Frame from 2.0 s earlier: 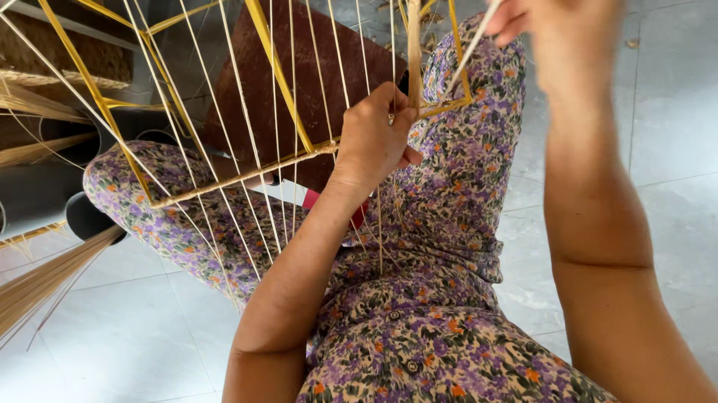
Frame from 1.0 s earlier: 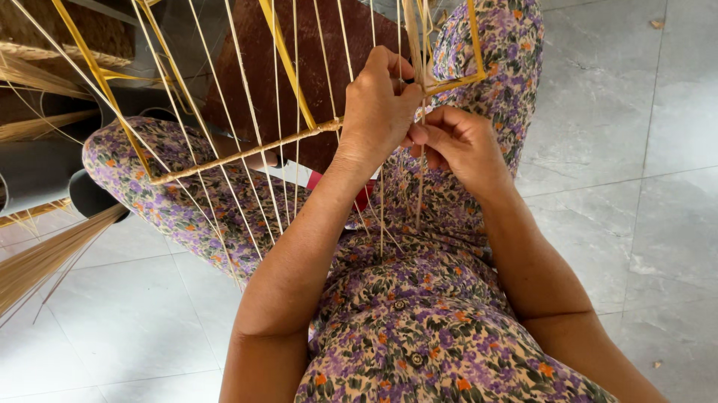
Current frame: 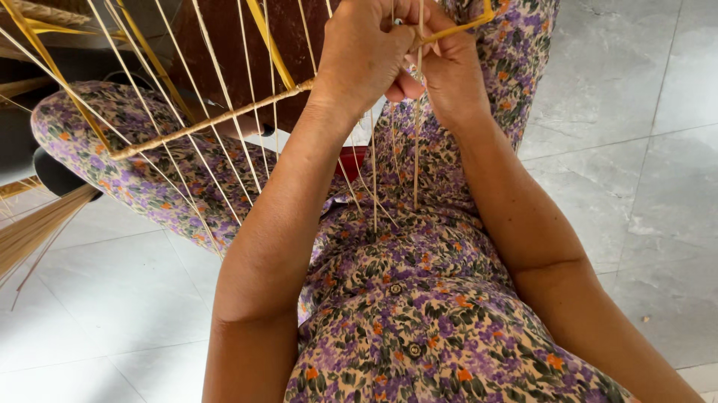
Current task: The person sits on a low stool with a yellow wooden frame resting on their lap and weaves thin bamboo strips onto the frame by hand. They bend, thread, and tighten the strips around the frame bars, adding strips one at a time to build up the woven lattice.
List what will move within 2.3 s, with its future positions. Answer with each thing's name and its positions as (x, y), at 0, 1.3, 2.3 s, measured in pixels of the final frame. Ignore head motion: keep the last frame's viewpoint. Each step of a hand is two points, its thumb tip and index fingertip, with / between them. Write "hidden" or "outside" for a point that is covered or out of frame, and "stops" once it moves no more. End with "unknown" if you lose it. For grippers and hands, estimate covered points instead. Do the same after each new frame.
yellow frame with bamboo lattice: (258, 17) outside outside
thin bamboo strip: (420, 56) (425, 25) (423, 30)
flat tan binding strip: (413, 47) outside (451, 56)
left hand: (407, 29)/(419, 38) (436, 18)/(424, 29) (411, 3)/outside
right hand: (405, 45)/(397, 10) (472, 50)/(460, 34) (466, 60)/(457, 74)

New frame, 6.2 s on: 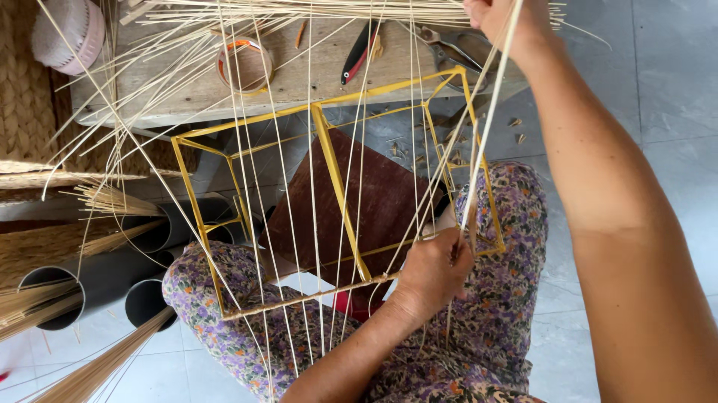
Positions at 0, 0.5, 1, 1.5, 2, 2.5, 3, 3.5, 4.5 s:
yellow frame with bamboo lattice: (339, 190) (335, 181) (330, 194) (330, 203) (332, 216) (329, 214) (324, 201) (336, 207) (330, 203)
thin bamboo strip: (485, 140) (458, 151) (455, 194) (442, 204) (445, 219) (442, 216) (440, 204) (443, 202) (446, 197)
thin bamboo strip: (473, 95) (516, 150) (488, 186) (462, 219) (464, 248) (461, 250) (462, 227) (466, 233) (460, 233)
flat tan binding strip: (458, 207) (469, 185) (466, 198) (459, 209) (462, 220) (456, 213) (445, 241) (484, 252) (476, 246)
left hand: (470, 250)/(463, 258) (471, 236)/(465, 237) (463, 229)/(459, 238) (456, 225)/(454, 230) (458, 229)/(455, 229) (456, 227)/(452, 219) (459, 229)/(463, 233) (467, 227)/(465, 231) (460, 223)/(461, 224)
right hand: (469, 5)/(476, 12) (527, 149)/(521, 149) unknown

